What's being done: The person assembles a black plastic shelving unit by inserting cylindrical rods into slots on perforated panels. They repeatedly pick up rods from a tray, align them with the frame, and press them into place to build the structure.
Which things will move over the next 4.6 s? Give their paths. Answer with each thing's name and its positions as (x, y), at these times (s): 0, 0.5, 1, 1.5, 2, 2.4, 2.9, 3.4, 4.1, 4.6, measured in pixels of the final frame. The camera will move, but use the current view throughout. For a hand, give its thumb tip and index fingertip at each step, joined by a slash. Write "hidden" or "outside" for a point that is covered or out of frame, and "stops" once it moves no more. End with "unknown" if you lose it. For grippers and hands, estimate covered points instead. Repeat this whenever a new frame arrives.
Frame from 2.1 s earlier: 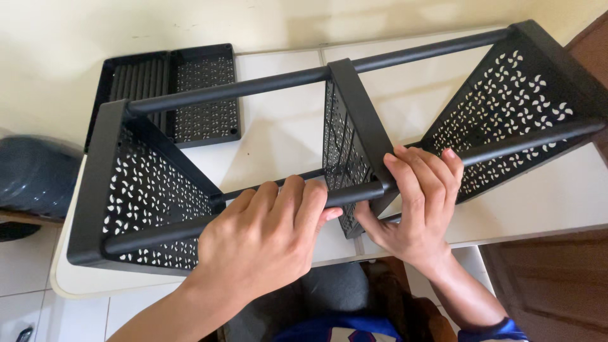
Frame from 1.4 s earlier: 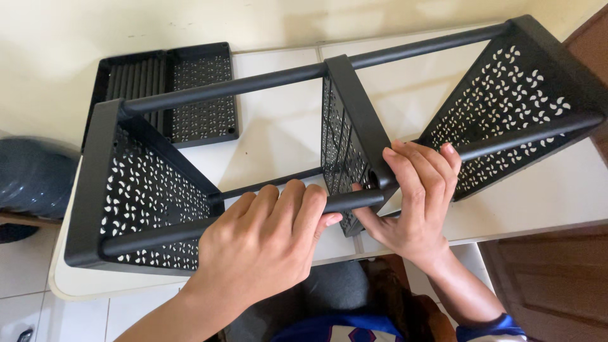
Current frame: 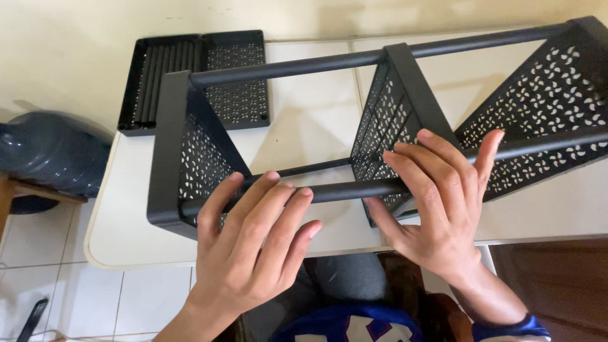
black plastic shelving unit: (394, 138) (388, 144) (362, 138) (363, 140) (368, 141) (352, 140) (363, 142) (355, 142) (362, 138) (351, 138)
black cylindrical rod: (318, 194) (355, 190) (347, 192) (359, 195) (367, 197) (335, 192) (354, 197) (338, 193) (350, 192) (329, 191)
left hand: (316, 222)/(305, 193) (231, 220)/(188, 191) (247, 224)/(213, 188) (253, 231)/(220, 191) (256, 232)/(220, 196) (255, 225)/(212, 189) (255, 227)/(215, 193) (250, 225)/(208, 189) stops
right hand: (372, 187)/(391, 155) (325, 206)/(337, 177) (267, 207)/(255, 181) (272, 216)/(283, 193) (282, 221)/(291, 203) (247, 213)/(250, 182) (267, 220)/(281, 203) (248, 222)/(256, 187) (260, 216)/(268, 196) (242, 217)/(242, 187)

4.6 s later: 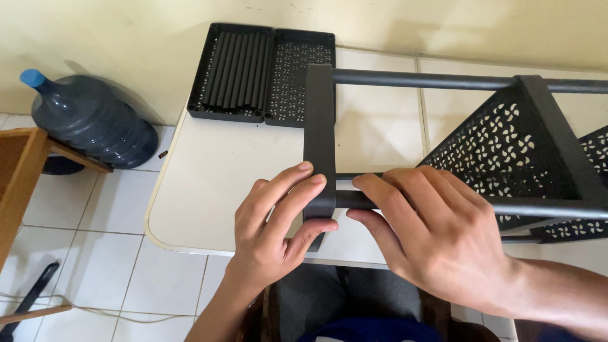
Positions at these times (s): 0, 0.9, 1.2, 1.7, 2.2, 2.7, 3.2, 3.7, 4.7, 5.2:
black plastic shelving unit: (505, 157) (508, 157) (512, 158) (519, 151) (518, 147) (511, 143) stops
black cylindrical rod: (477, 205) (477, 210) (481, 207) (489, 201) (487, 203) (485, 198) (482, 201) stops
left hand: (339, 223)/(317, 179) (340, 221)/(320, 183) (343, 217)/(326, 180) (349, 219)/(333, 187) (354, 223)/(338, 192) (358, 222)/(341, 190) (356, 222)/(337, 189) (355, 220)/(338, 187) (354, 220)/(336, 188) (351, 218)/(332, 187)
right hand: (357, 215)/(368, 185) (359, 216)/(373, 200) (354, 208)/(371, 185) (365, 205)/(376, 182) (368, 213)/(383, 191) (372, 215)/(383, 191) (369, 209)/(389, 192) (378, 207)/(392, 199) (379, 211)/(386, 199) (378, 210)/(390, 183)

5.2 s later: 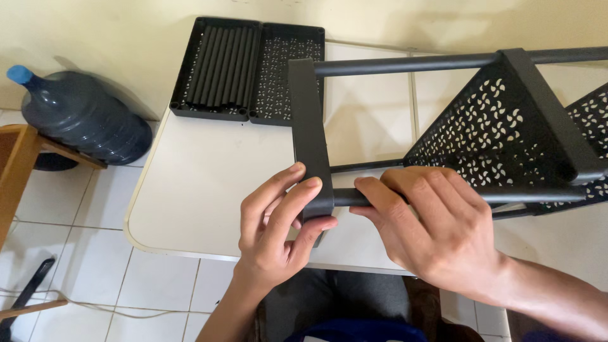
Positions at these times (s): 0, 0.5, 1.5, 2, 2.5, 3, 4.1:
left hand: (335, 214)/(313, 183) (335, 216)/(315, 183) (332, 215)/(311, 185) (335, 218)/(313, 186) (334, 218)/(314, 187) (333, 209)/(314, 176) (330, 199)/(309, 166)
right hand: (358, 206)/(369, 179) (361, 201)/(367, 182) (357, 213)/(361, 181) (360, 211)/(364, 184) (360, 207)/(369, 189) (361, 197)/(369, 184) (369, 188)/(381, 191)

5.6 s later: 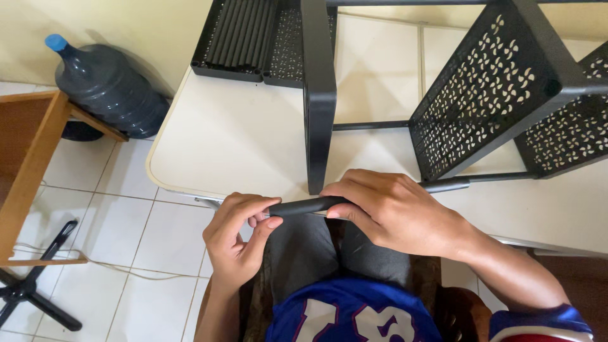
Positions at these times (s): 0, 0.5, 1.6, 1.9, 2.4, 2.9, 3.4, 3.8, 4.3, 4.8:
black cylindrical rod: (369, 197) (337, 203) (311, 203) (306, 194) (305, 191) (313, 196) (302, 190) (295, 184) (306, 197) (289, 194)
left hand: (280, 214)/(272, 199) (252, 218)/(246, 203) (220, 198)/(222, 188) (233, 165)/(237, 156) (279, 136)/(277, 137) (317, 133)/(310, 137) (279, 129)/(276, 134) (215, 144)/(227, 148) (203, 194)/(210, 188) (187, 189)/(202, 177)
right hand: (333, 216)/(327, 196) (362, 214)/(360, 196) (389, 215)/(386, 200) (376, 228)/(369, 215) (333, 252)/(330, 246) (313, 268)/(309, 262) (328, 257)/(324, 249) (367, 227)/(364, 213) (395, 207)/(395, 190) (371, 204)/(370, 194)

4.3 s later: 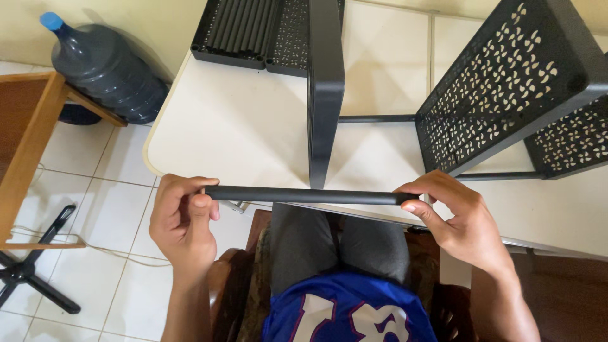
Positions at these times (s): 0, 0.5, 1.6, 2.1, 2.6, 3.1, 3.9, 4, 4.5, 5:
black cylindrical rod: (312, 196) (291, 192) (218, 126) (253, 100) (253, 67) (232, 29) (232, 19) (234, 19) (233, 8) (234, 9)
left hand: (204, 191)/(211, 184) (187, 184)/(202, 172) (226, 139)/(241, 135) (261, 115)/(269, 114) (263, 82)/(269, 78) (242, 49)/(234, 38) (238, 42)/(236, 42) (240, 43)/(238, 42) (240, 43)/(237, 31) (240, 44)/(238, 31)
right hand: (403, 207)/(403, 190) (377, 203)/(376, 194) (274, 162)/(277, 134) (296, 131)/(306, 110) (293, 117)/(303, 97) (254, 76)/(268, 62) (259, 49)/(267, 45) (258, 48)/(266, 44) (258, 54)/(265, 50) (259, 53)/(266, 51)

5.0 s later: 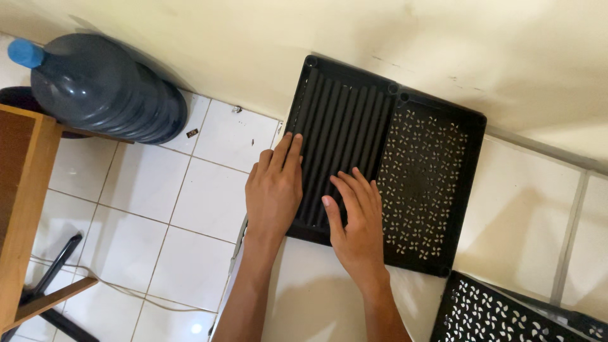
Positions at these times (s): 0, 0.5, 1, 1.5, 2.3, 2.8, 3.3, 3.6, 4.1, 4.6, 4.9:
black plastic shelving unit: (518, 317) (518, 317) (518, 317) (518, 317) (518, 317) (518, 317) (518, 317) (518, 317) outside outside outside
black cylindrical rod: (300, 136) (299, 141) (286, 156) stops
left hand: (297, 159)/(295, 136) (300, 158)/(296, 143) (278, 163)/(291, 140) (278, 215)/(282, 200) outside outside outside outside outside outside outside
right hand: (327, 198)/(334, 180) (327, 195)/(334, 179) (330, 196)/(337, 178) (322, 233)/(335, 205) outside outside outside outside outside outside outside

